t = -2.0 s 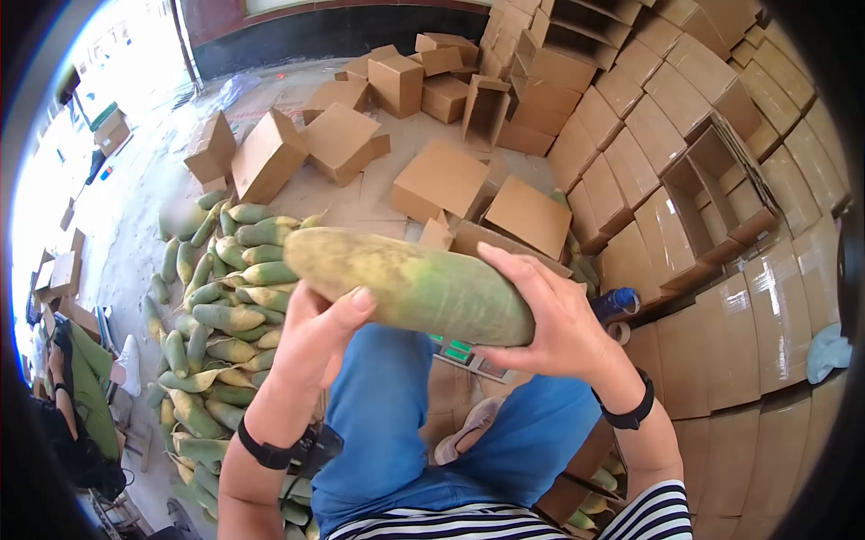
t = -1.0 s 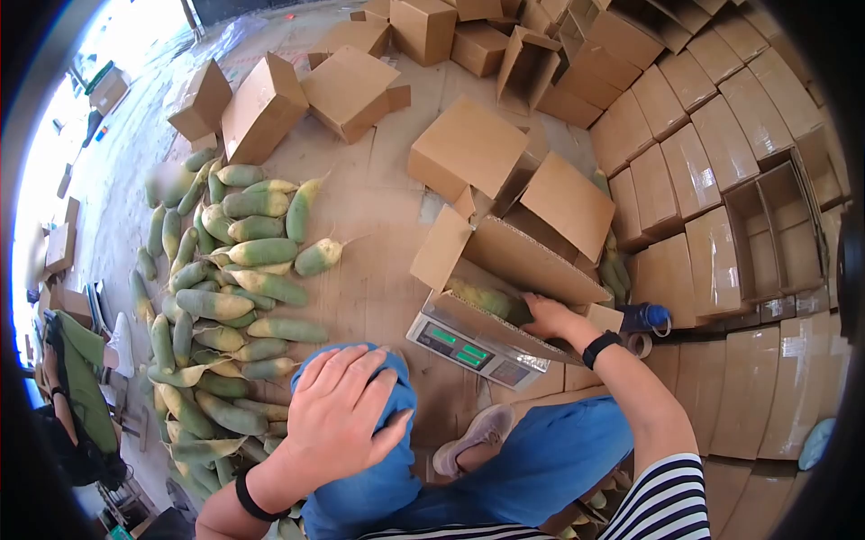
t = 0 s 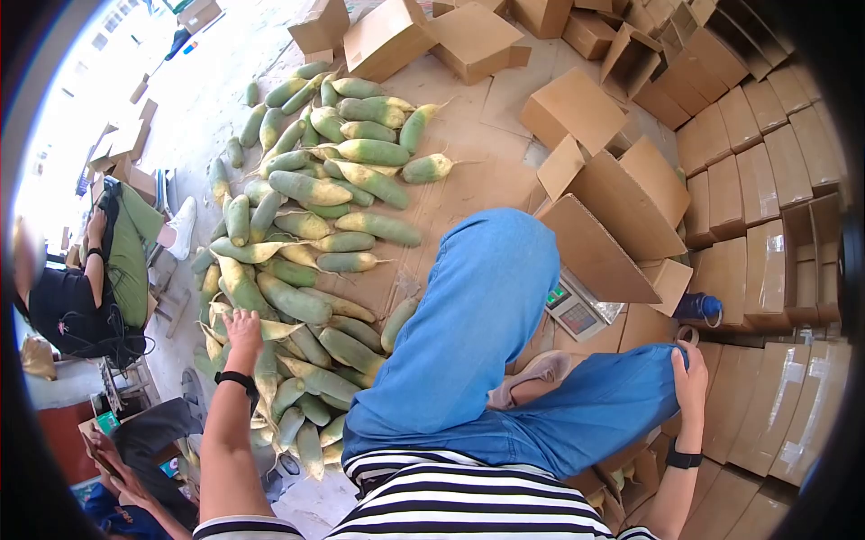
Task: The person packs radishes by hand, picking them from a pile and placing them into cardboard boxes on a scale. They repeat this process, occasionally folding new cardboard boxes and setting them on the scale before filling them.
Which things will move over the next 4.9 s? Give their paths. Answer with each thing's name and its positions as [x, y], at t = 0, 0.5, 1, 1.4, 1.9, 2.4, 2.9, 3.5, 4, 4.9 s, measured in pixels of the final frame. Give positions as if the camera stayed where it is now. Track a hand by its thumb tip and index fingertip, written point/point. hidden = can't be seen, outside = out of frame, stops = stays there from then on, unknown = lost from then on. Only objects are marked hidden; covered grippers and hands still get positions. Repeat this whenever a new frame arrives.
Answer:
long green and yellow radish with a thin root: [354, 354] [354, 354] [354, 354] [352, 342] [499, 211] [656, 232] [604, 224] [614, 229] stops
left hand: [251, 333]/[252, 318] [312, 312]/[314, 289] [351, 348]/[355, 339] [330, 361]/[332, 330] [409, 265]/[391, 197] [557, 295]/[571, 220] [542, 266]/[545, 214] [532, 262]/[537, 217] [545, 272]/[551, 226] [368, 370]/[358, 363]
right hand: [679, 351]/[682, 343] [680, 351]/[683, 345] [678, 343]/[682, 338] [680, 347]/[683, 341] [692, 348]/[700, 327] [672, 280]/[689, 233] [615, 254]/[628, 237] [688, 314]/[694, 299] [680, 351]/[684, 343] [681, 348]/[682, 339]

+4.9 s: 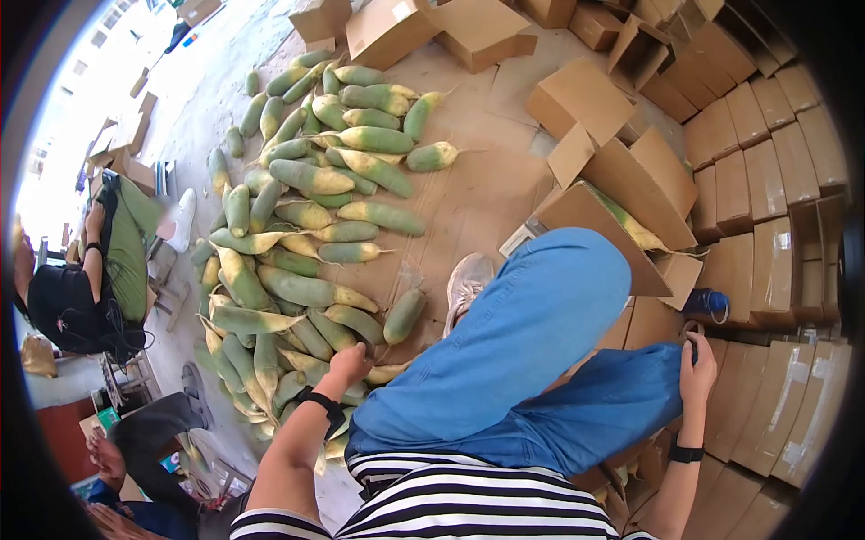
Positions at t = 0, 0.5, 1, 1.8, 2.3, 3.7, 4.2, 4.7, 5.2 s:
thick green radish with a mottled yellow end: [599, 225] [599, 225] [599, 225] [599, 225] [599, 225] [599, 225] [599, 225] [599, 225] [637, 252]
long green and yellow radish with a thin root: [629, 225] [629, 225] [629, 225] [629, 225] [629, 225] [629, 225] [629, 225] [629, 225] [666, 255]
short stubby green radish: [403, 315] [403, 315] [407, 307] [370, 135] [694, 200] hidden hidden [653, 269] [660, 292]
open brown cardboard box: [622, 221] [622, 221] [622, 221] [622, 221] [622, 221] [622, 221] [622, 221] [628, 222] [670, 253]
left hand: [371, 363]/[361, 356] [387, 335]/[371, 323] [411, 326]/[395, 312] [420, 194]/[389, 114] [578, 306]/[587, 238] [530, 264]/[540, 209] [589, 172]/[572, 137] [553, 150]/[535, 155] [618, 178]/[601, 174]

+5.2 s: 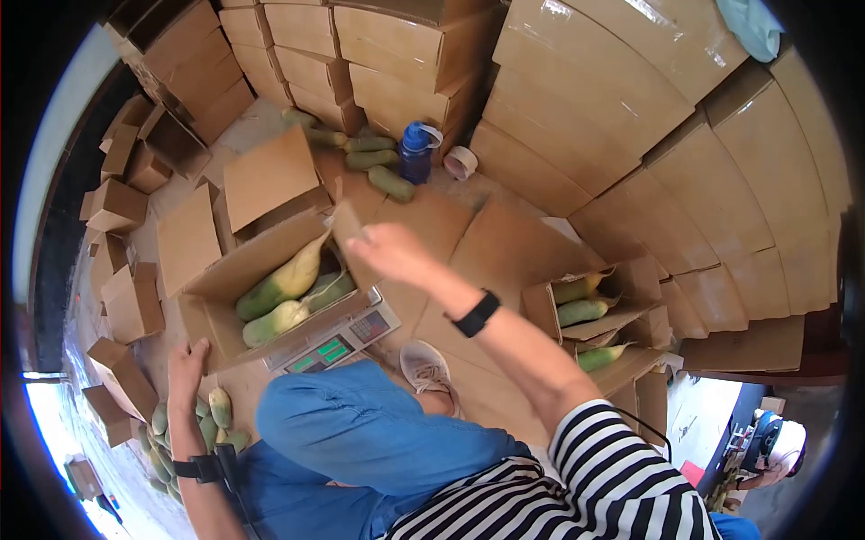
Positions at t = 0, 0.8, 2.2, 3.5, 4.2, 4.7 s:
thick green radish with a mottled yellow end: [274, 324] [541, 266] hidden hidden hidden hidden
long green and yellow radish with a thin root: [284, 281] [548, 238] [383, 230] hidden hidden hidden
open brown cardboard box: [274, 288] [558, 251] [388, 236] hidden hidden hidden
open brown cardboard box: [274, 181] [274, 181] [277, 192] [283, 258] [270, 295] [276, 291]
left hand: [202, 341]/[203, 349] [511, 289]/[495, 287] [220, 443]/[197, 428] [220, 455]/[203, 448] [224, 468]/[210, 467] [228, 495]/[208, 489]
right hand: [348, 244]/[367, 251] [616, 236]/[624, 241] [290, 194]/[296, 204] [248, 312]/[240, 307] [228, 366]/[223, 345] [287, 413]/[289, 394]

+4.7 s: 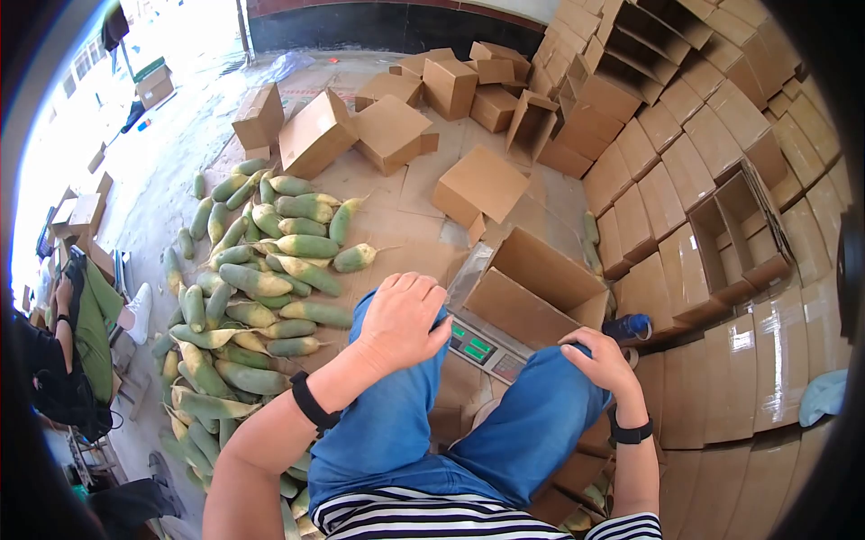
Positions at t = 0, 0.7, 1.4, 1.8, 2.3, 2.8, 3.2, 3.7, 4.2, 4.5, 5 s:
large long green radish: [255, 379] [255, 379] [255, 379] [253, 376] [258, 312] [486, 248] [556, 277] [513, 293] [530, 306] stops
left hand: [446, 321]/[438, 297] [346, 364]/[342, 354] [277, 400]/[269, 393] [269, 386]/[270, 371] [244, 317]/[231, 301] [408, 244]/[413, 218] [443, 347]/[433, 281] [445, 338]/[432, 280] [426, 329]/[414, 276] [314, 297]/[309, 299] [256, 281]/[249, 303]
right hand: [565, 350]/[565, 345] [584, 353]/[584, 353] [590, 350]/[588, 352] [593, 353]/[591, 354] [579, 346]/[580, 341] [543, 308]/[557, 232] [573, 303]/[582, 267] [533, 322]/[529, 290] [539, 284]/[536, 266] [432, 323]/[421, 288] [402, 308]/[396, 291]

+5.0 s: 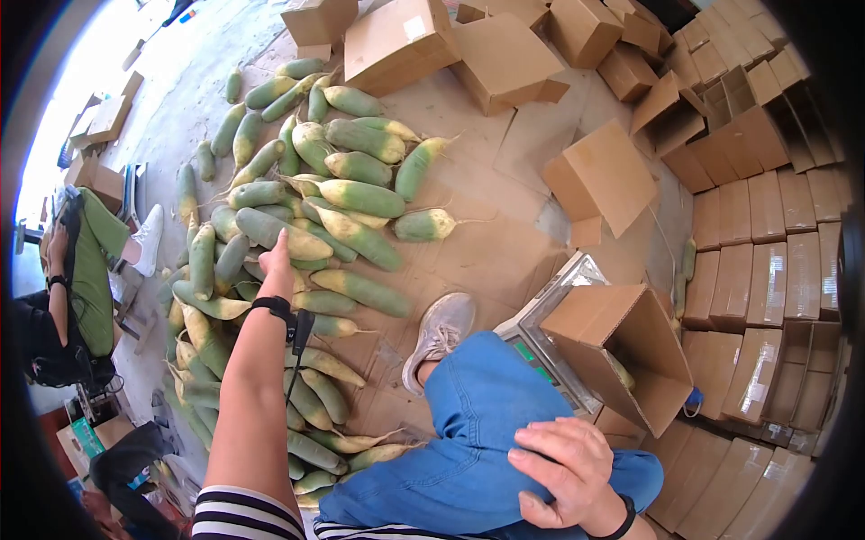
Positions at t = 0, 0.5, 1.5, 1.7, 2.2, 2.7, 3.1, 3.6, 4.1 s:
green radish with a pale yellow tip: [284, 235] [329, 262] [638, 359] [613, 333] [622, 341] [622, 333] stops
left hand: [286, 230]/[275, 253] [321, 259]/[328, 260] [549, 500]/[582, 469] [551, 495]/[581, 466] [554, 494]/[584, 465] [555, 493]/[583, 471] [550, 500]/[575, 484] [531, 490]/[563, 476] [581, 456]/[584, 430]
right hand: [515, 490]/[513, 457] [511, 489]/[509, 456] [653, 414]/[679, 365] [630, 387]/[649, 340] [663, 393]/[673, 365] [647, 497]/[660, 480] [653, 494]/[662, 481] [625, 526]/[653, 513] [518, 515]/[520, 507]

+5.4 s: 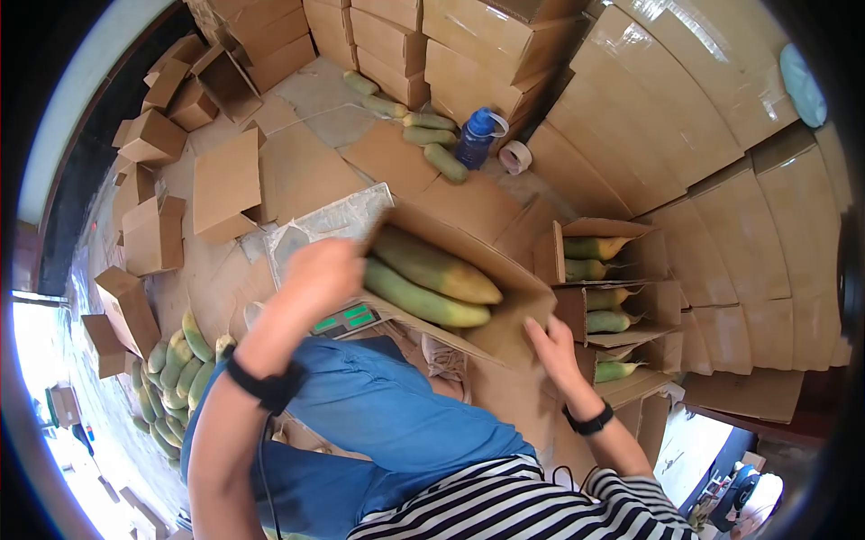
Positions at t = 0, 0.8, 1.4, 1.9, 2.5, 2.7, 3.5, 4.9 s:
open brown cardboard box: [453, 290] [552, 378] [530, 385] stops
large long green radish: [422, 298] [531, 386] hidden hidden hidden hidden hidden hidden
green radish with a pale yellow tip: [437, 266] [543, 371] [529, 389] [529, 389] hidden hidden hidden hidden
open brown cardboard box: [227, 186] [227, 186] [227, 186] [227, 186] [227, 186] [224, 190] [269, 134] [288, 257]
left hand: [356, 265]/[347, 266] [531, 333]/[523, 315] [228, 410]/[208, 395] [238, 431]/[210, 411] [209, 442]/[190, 420] [205, 437]/[189, 416] [213, 428]/[195, 404] [212, 432]/[193, 423]
right hand: [528, 320]/[529, 326] [575, 437]/[583, 449] [515, 400]/[533, 390] [223, 181]/[232, 172] [249, 194]/[268, 187] [245, 197]/[269, 192] [298, 131]/[304, 130] [366, 259]/[366, 251]

